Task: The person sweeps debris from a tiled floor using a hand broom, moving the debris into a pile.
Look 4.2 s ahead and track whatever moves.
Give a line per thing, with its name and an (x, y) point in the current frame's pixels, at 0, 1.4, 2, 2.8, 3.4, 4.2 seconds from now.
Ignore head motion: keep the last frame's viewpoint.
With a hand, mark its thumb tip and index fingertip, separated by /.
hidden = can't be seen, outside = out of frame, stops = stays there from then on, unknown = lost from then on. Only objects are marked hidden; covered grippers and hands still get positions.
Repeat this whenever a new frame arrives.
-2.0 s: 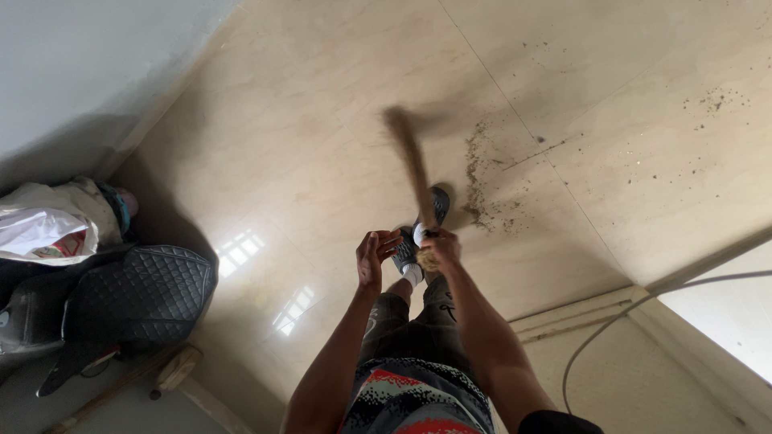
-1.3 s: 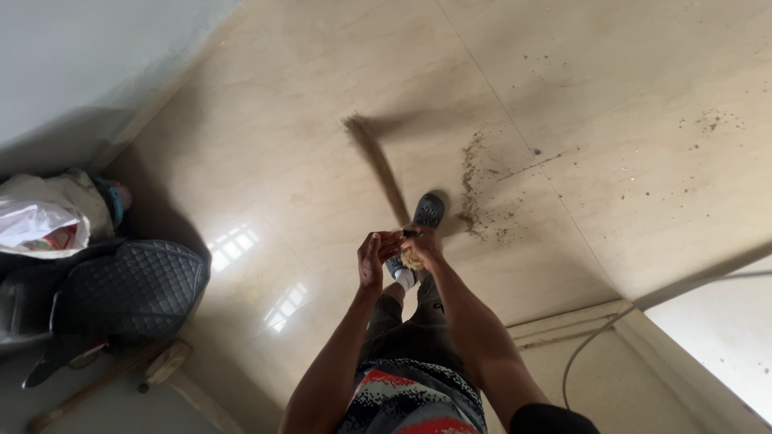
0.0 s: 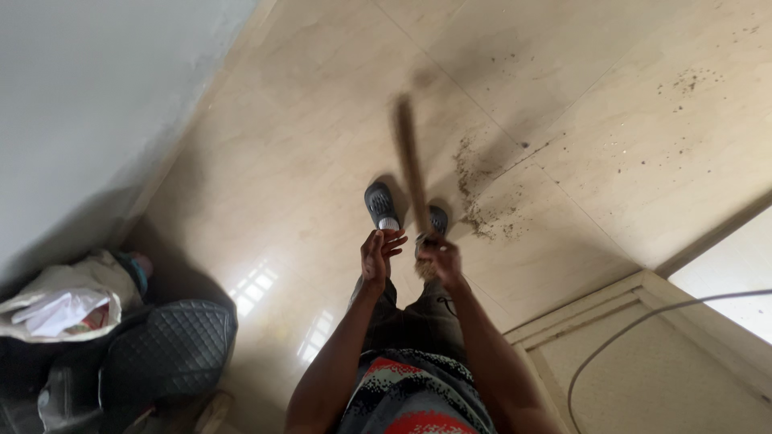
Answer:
straw hand broom: (414, 178) (420, 159) (398, 155) (375, 150) (371, 139) (382, 123)
left hand: (377, 230)/(394, 233) (347, 208)/(366, 213) (335, 197)/(354, 202) (335, 183)/(352, 189) (356, 163)/(373, 170) (360, 153)/(377, 161)
right hand: (422, 252)/(428, 236) (411, 229)/(423, 211) (395, 216)/(403, 205) (385, 216)/(395, 203) (388, 212)/(397, 191) (398, 196)/(405, 176)

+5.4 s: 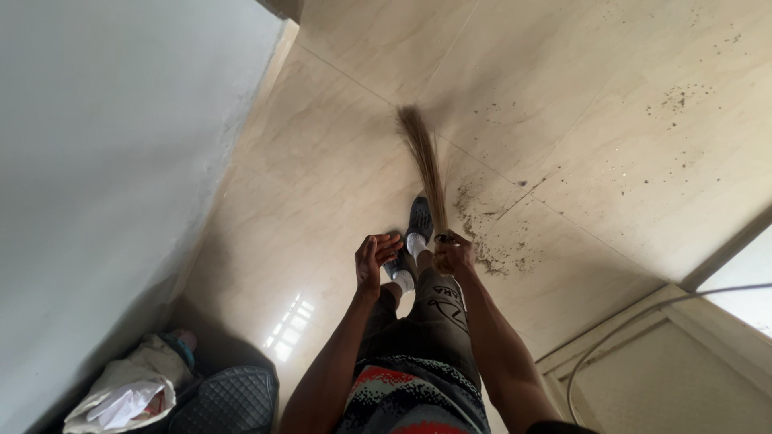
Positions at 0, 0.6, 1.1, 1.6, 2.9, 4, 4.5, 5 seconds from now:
straw hand broom: (431, 178) (399, 181) (404, 164) (415, 155) (373, 146) (391, 117) (388, 100) (430, 93)
left hand: (370, 236)/(388, 238) (372, 226)/(391, 228) (352, 201)/(372, 206) (337, 189)/(357, 196) (343, 175)/(360, 185) (326, 144)/(345, 154) (344, 127)/(361, 140) (344, 122)/(362, 133)
right hand: (439, 248)/(446, 231) (409, 241)/(418, 222) (408, 240)/(416, 223) (408, 220)/(420, 205) (370, 217)/(385, 191) (382, 187)/(395, 173) (384, 185)/(389, 159) (416, 165)/(430, 148)

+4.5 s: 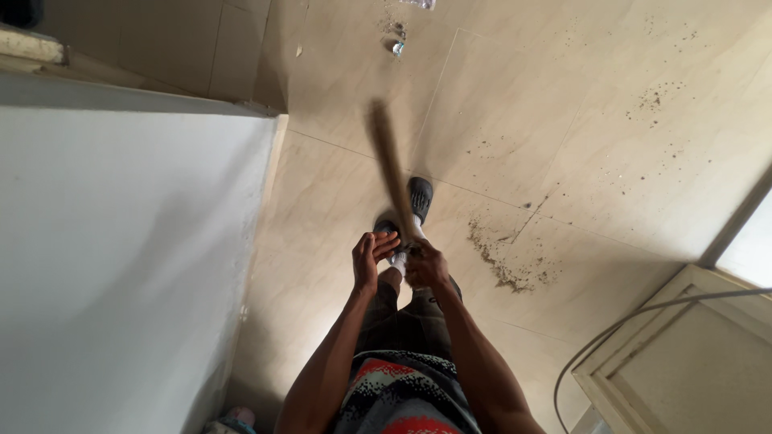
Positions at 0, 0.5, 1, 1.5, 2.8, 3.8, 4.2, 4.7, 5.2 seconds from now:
straw hand broom: (396, 187) (429, 166) (394, 170) (422, 153) (401, 130) (390, 128) (371, 118) (377, 108) (408, 106)
left hand: (368, 233)/(384, 236) (367, 230)/(383, 232) (372, 219)/(388, 221) (371, 205)/(387, 208) (326, 160)/(343, 168) (315, 147)/(332, 158) (315, 136)/(333, 146) (325, 122)/(341, 134) (325, 122)/(342, 135)
right hand: (410, 262)/(410, 241) (433, 234)/(441, 213) (408, 234)/(414, 215) (426, 227)/(435, 204) (390, 196)/(402, 179) (386, 201)/(397, 182) (367, 190)/(372, 173) (372, 192)/(379, 169) (397, 178)/(411, 163)

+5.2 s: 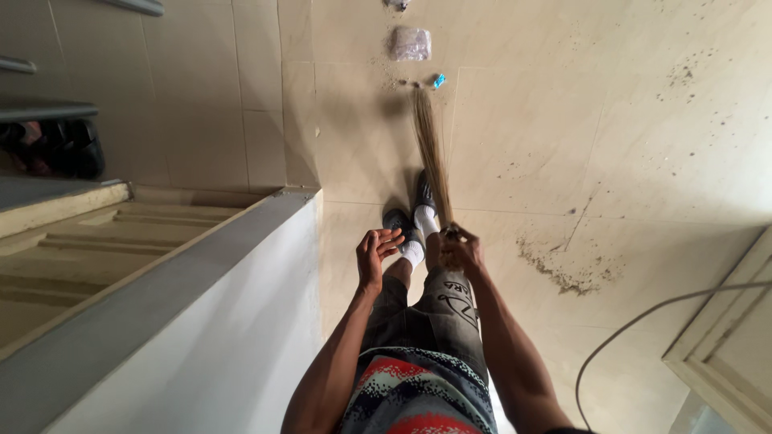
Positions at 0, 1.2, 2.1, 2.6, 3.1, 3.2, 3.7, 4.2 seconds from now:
straw hand broom: (435, 175) (411, 177) (418, 157) (410, 171) (411, 159) (389, 159) (403, 137) (386, 156)
left hand: (372, 231)/(388, 233) (367, 233)/(384, 234) (370, 220)/(387, 221) (383, 205)/(399, 208) (364, 190)/(381, 197) (359, 185)/(375, 193) (333, 179)/(349, 186) (333, 175)/(350, 182)
right hand: (444, 246)/(452, 224) (423, 237)/(425, 220) (426, 220)/(432, 204) (430, 237)/(431, 219) (417, 234)/(424, 213) (396, 233)/(402, 213) (397, 208)/(406, 191) (389, 218)/(393, 205)

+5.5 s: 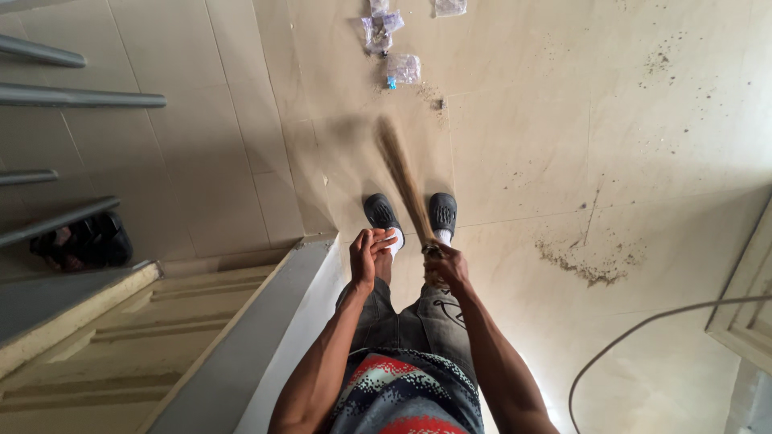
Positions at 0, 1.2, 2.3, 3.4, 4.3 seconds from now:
straw hand broom: (410, 195) (377, 175) (408, 152) (416, 156) (407, 133)
left hand: (367, 231)/(382, 234) (333, 215)/(349, 217) (350, 203)/(366, 206) (345, 200)/(362, 203) (344, 201)/(360, 202)
right hand: (427, 264)/(430, 240) (394, 241)/(398, 221) (419, 226)/(427, 203) (426, 226)/(435, 205) (420, 203)/(427, 180)

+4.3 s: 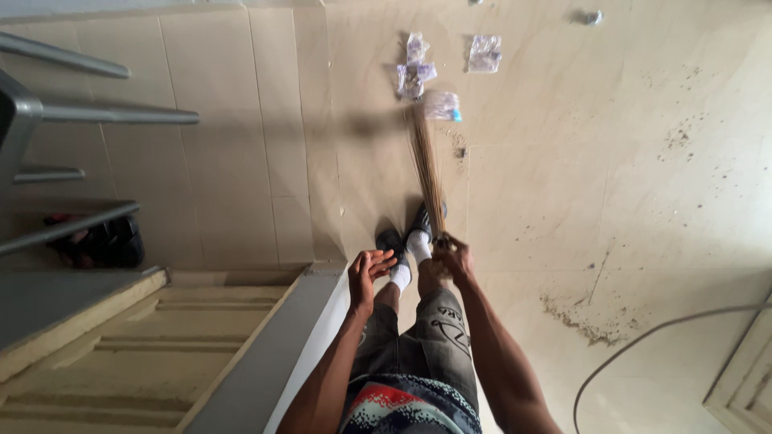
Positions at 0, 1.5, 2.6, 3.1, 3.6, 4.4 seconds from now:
straw hand broom: (431, 187) (393, 200) (375, 195) (358, 192) (406, 167) (416, 170)
left hand: (365, 253)/(380, 254) (389, 222)/(404, 226) (344, 218)/(361, 222) (339, 210)/(356, 214) (336, 209)/(352, 215) (342, 205)/(358, 211)
right hand: (435, 256)/(444, 233) (418, 278)/(420, 251) (388, 254)/(395, 235) (379, 261)/(385, 238) (406, 236)/(417, 216) (409, 241)/(421, 222)

